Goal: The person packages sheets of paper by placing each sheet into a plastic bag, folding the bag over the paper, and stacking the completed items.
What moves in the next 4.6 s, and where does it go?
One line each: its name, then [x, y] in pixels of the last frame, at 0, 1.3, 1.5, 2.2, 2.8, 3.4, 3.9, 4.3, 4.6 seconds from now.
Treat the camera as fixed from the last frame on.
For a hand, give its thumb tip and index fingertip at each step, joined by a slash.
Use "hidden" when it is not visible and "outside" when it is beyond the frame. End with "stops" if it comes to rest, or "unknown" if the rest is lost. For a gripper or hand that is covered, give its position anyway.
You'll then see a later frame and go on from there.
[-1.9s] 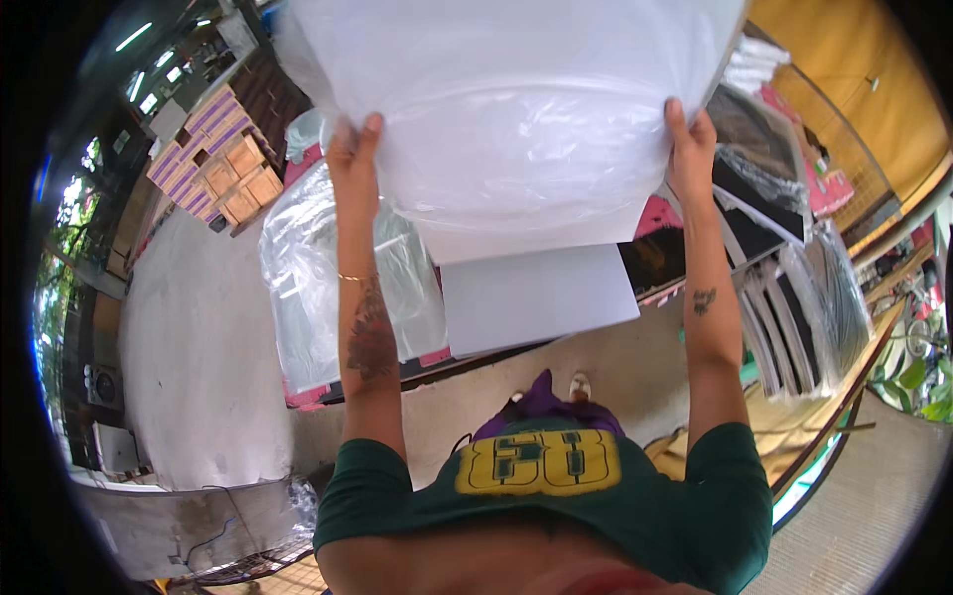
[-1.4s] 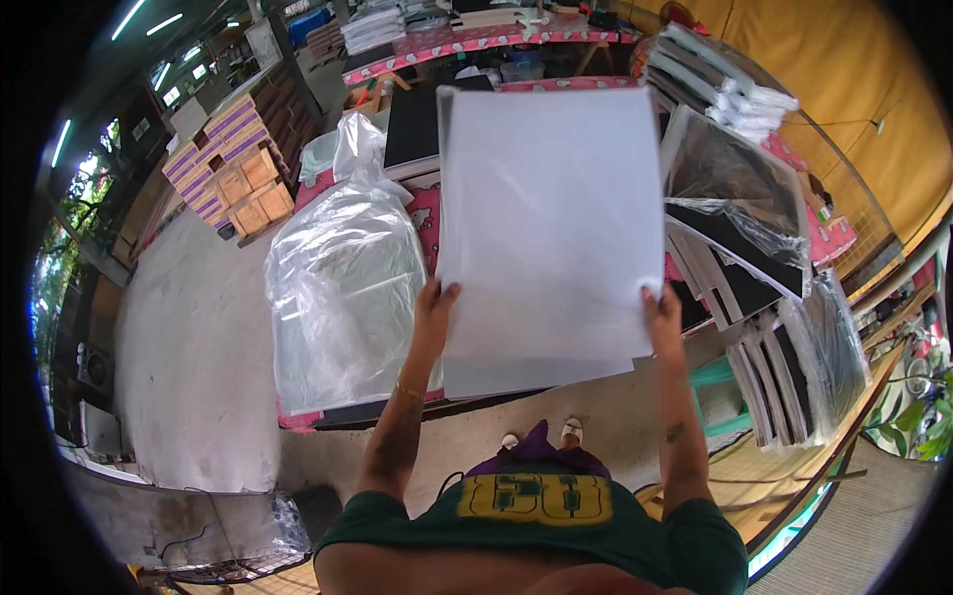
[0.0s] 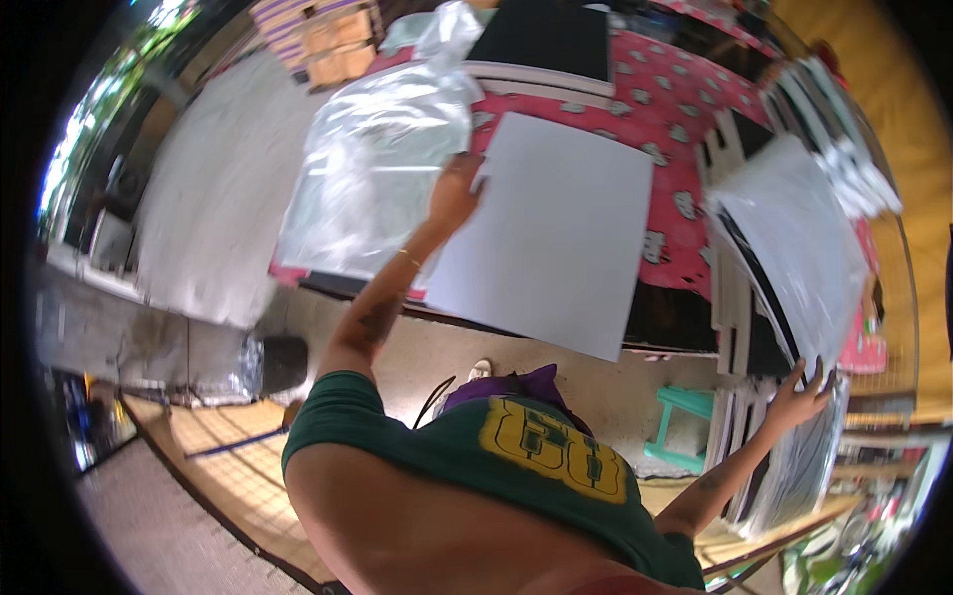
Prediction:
black-and-white paper sheet: [551, 231] [551, 231] [551, 231] [551, 231] [551, 231] [551, 231] [544, 235] [563, 128] [587, 104]
clear plastic bag: hidden [451, 268] [466, 297] [495, 286] [468, 329] [501, 368] [505, 345] [381, 108] [562, 65]
left hand: [478, 182]/[475, 161] [486, 194]/[476, 206] [431, 160]/[436, 176] [432, 187]/[452, 175] [377, 255]/[403, 260] [424, 318]/[427, 299] [415, 307]/[416, 301] [331, 75]/[359, 40] [438, 115]/[447, 113]
right hand: [795, 351]/[815, 344] [560, 192]/[584, 126] [569, 242]/[589, 242] [676, 261]/[667, 240] [654, 362]/[622, 341] [610, 384]/[628, 357] [624, 371]/[638, 344] [804, 237]/[801, 196] [707, 197]/[702, 184]

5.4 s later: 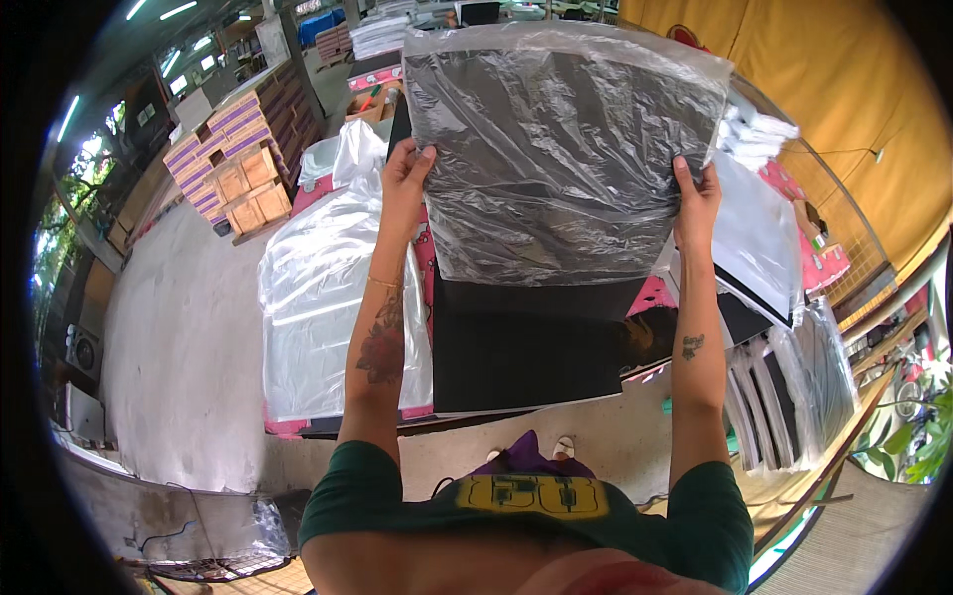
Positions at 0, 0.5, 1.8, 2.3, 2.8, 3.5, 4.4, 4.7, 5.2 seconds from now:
black-and-white paper sheet: [554, 167] [620, 170] [725, 245] stops
clear plastic bag: [558, 152] [631, 172] [724, 244] stops
clear plastic bag: hidden hidden [430, 324] [484, 352] [667, 301] [540, 358] [520, 382] [530, 354] [487, 364]
clear plastic bag: hidden hidden [355, 304] [385, 334] [186, 293] [392, 317] stops
left hand: [423, 156]/[426, 149] [499, 227]/[497, 219] [423, 334]/[408, 314] [433, 330]/[431, 332] [122, 330]/[138, 331] [435, 325]/[439, 326] [412, 373]/[422, 364] [446, 322]/[450, 312] [384, 394]/[381, 386]
right hand: [683, 160]/[683, 151] [693, 273]/[692, 269] [424, 351]/[417, 332] [525, 330]/[504, 324] [806, 318]/[792, 302] [557, 342]/[553, 335] [613, 369]/[595, 333] [618, 346]/[618, 326] [644, 376]/[642, 365]

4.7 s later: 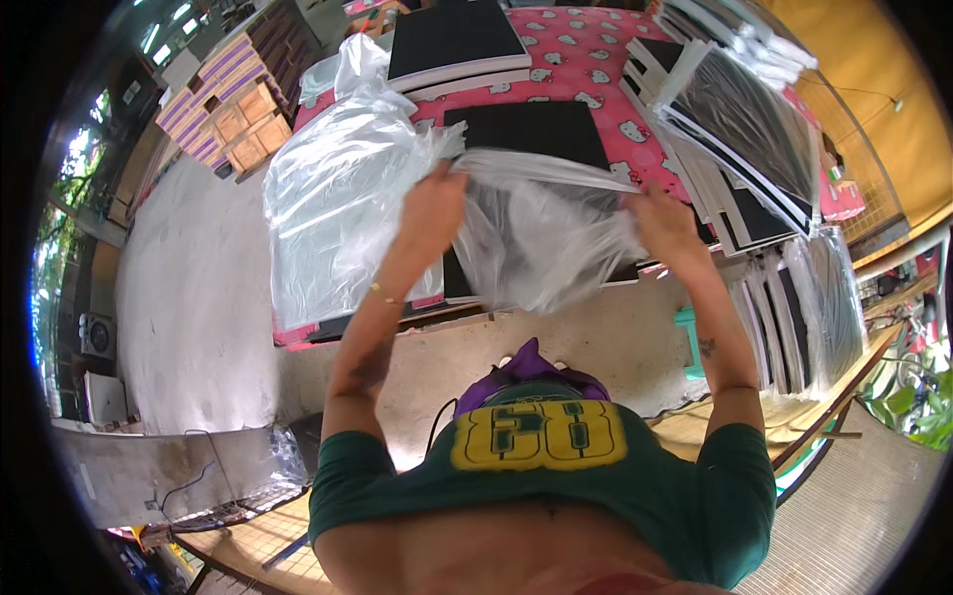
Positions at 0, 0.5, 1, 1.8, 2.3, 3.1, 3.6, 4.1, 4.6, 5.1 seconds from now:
black-and-white paper sheet: [529, 171] [529, 171] [529, 171] [529, 171] [529, 171] [557, 186] [563, 187] [568, 210] [554, 67] [530, 52]
clear plastic bag: [543, 223] [501, 221] [596, 221] [556, 247] [542, 302] [553, 294] [594, 281] [557, 195] [557, 40] [531, 49]
left hand: [456, 192]/[460, 182] [389, 243]/[387, 242] [470, 359]/[472, 321] [372, 277]/[393, 254] [440, 300]/[436, 284] [454, 313]/[456, 298] [512, 306]/[508, 296] [314, 174]/[351, 150] [434, 108]/[433, 104] [440, 162]/[437, 159]
right hand: [634, 221]/[634, 201] [662, 253]/[659, 245] [774, 184]/[743, 158] [643, 214]/[628, 214] [647, 296]/[647, 274] [664, 285]/[659, 264] [685, 256]/[682, 237] [780, 193]/[756, 165] [710, 88]/[698, 78] [620, 166]/[618, 160]

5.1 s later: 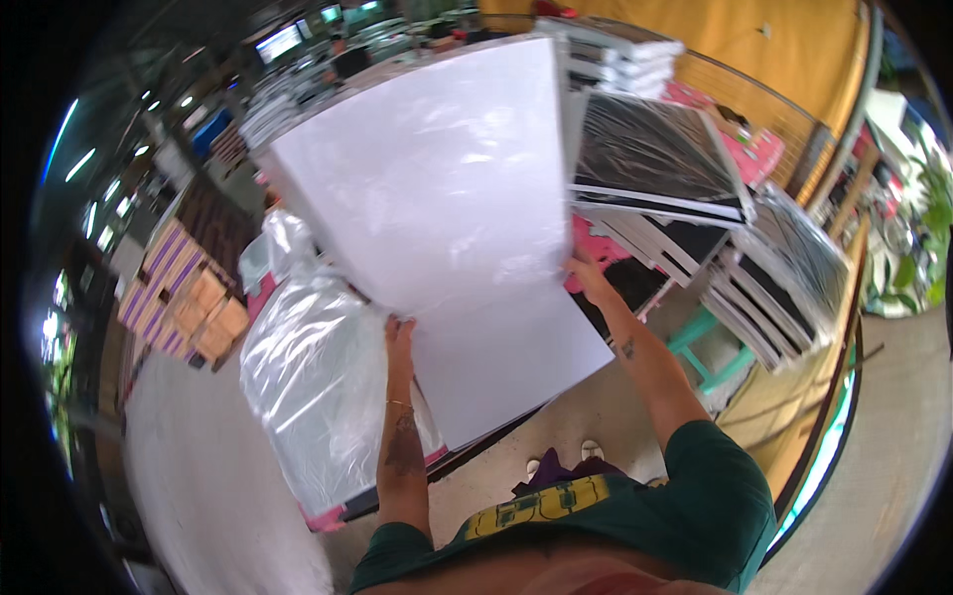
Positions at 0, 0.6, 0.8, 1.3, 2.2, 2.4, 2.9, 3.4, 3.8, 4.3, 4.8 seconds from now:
black-and-white paper sheet: [439, 186] [653, 129] [654, 154] [647, 170] stops
clear plastic bag: [439, 181] [651, 129] [653, 154] [647, 170] stops
clear plastic bag: [354, 379] [354, 379] [354, 379] [373, 342] [490, 265] [487, 281] [540, 321] [502, 297] [465, 358] [503, 354] [576, 383]
left hand: [400, 317]/[397, 315] [544, 190]/[546, 195] [494, 245]/[493, 241] [391, 367]/[386, 375] [426, 332]/[412, 318] [374, 324]/[375, 304] [470, 346]/[460, 305] [337, 345]/[365, 329] [317, 361]/[330, 340] [405, 401]/[407, 386] [464, 466]/[473, 451]
right hand: [561, 256]/[557, 250] [717, 167]/[717, 164] [720, 169]/[722, 169] [519, 315]/[507, 305] [530, 241]/[515, 233] [549, 228]/[576, 190] [487, 324]/[486, 315] [611, 228]/[578, 230] [586, 337]/[568, 339] [619, 307]/[593, 300] [643, 293]/[608, 306]

